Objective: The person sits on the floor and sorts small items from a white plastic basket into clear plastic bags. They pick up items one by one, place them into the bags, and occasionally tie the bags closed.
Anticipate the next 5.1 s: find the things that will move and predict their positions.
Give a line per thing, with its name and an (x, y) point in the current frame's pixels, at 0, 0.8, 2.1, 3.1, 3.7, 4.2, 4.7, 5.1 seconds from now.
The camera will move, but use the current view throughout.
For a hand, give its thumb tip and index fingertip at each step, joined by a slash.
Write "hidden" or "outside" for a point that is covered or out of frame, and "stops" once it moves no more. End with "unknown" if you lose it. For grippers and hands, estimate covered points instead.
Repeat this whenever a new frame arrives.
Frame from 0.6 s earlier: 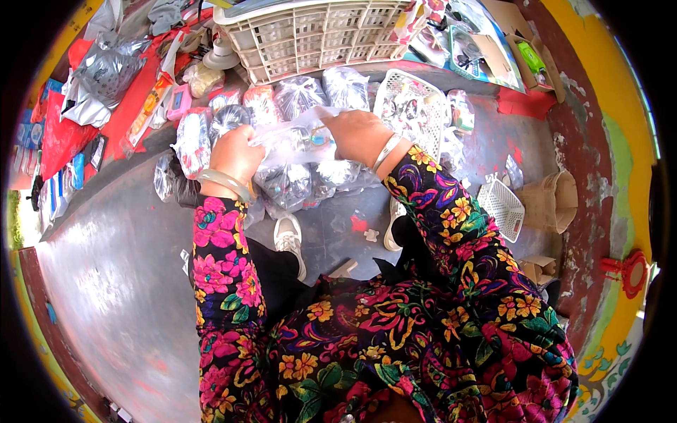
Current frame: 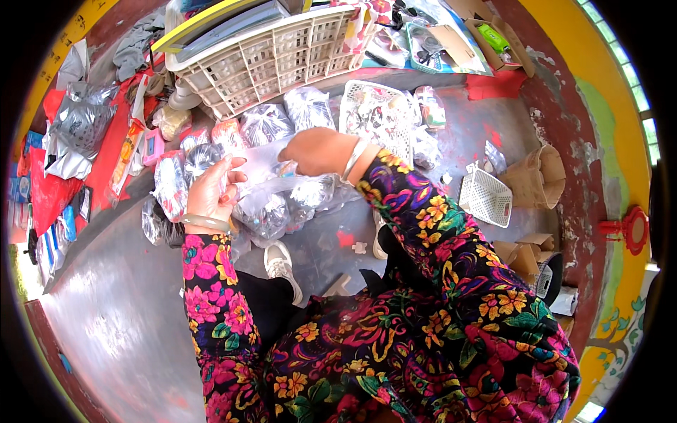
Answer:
clear plastic bag with trinkets: (270, 172) (288, 168) (282, 166) (287, 168) (285, 167) (282, 177) (275, 182) (280, 175)
left hand: (224, 157)/(237, 162) (243, 167)/(256, 175) (238, 181)/(252, 177) (230, 174)/(244, 175) (233, 171)/(247, 171) stops
right hand: (300, 160)/(290, 154) (363, 100)/(362, 98) (259, 179)/(260, 175) (360, 143)/(355, 134) (366, 131)/(366, 132) (294, 133)/(278, 137) (289, 168)/(292, 167) (329, 103)/(326, 107)

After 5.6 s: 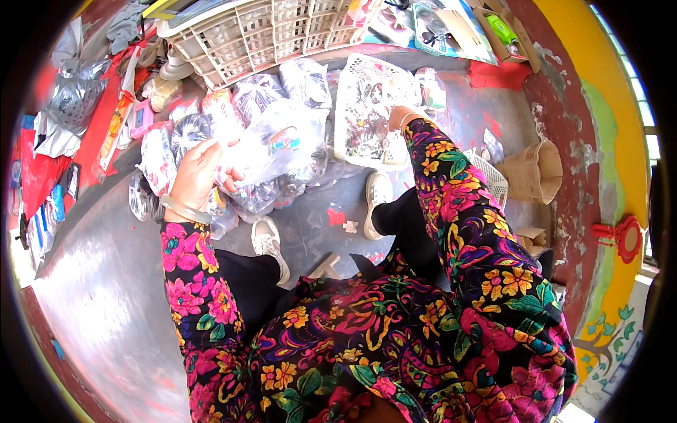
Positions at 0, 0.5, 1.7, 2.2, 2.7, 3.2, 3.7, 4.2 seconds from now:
clear plastic bag with trinkets: (277, 145) (280, 140) (263, 160) (275, 140) (271, 144) (277, 140) (261, 154) (269, 144)
dark brown bangle: hidden hidden hidden hidden hidden hidden (266, 142) (242, 156)
right hand: (392, 124)/(394, 122) (375, 135)/(380, 134) (260, 134)/(246, 133) (379, 99)/(372, 98) (370, 118)/(358, 110) (383, 95)/(383, 94) (283, 122)/(280, 118) (258, 146)/(259, 144)

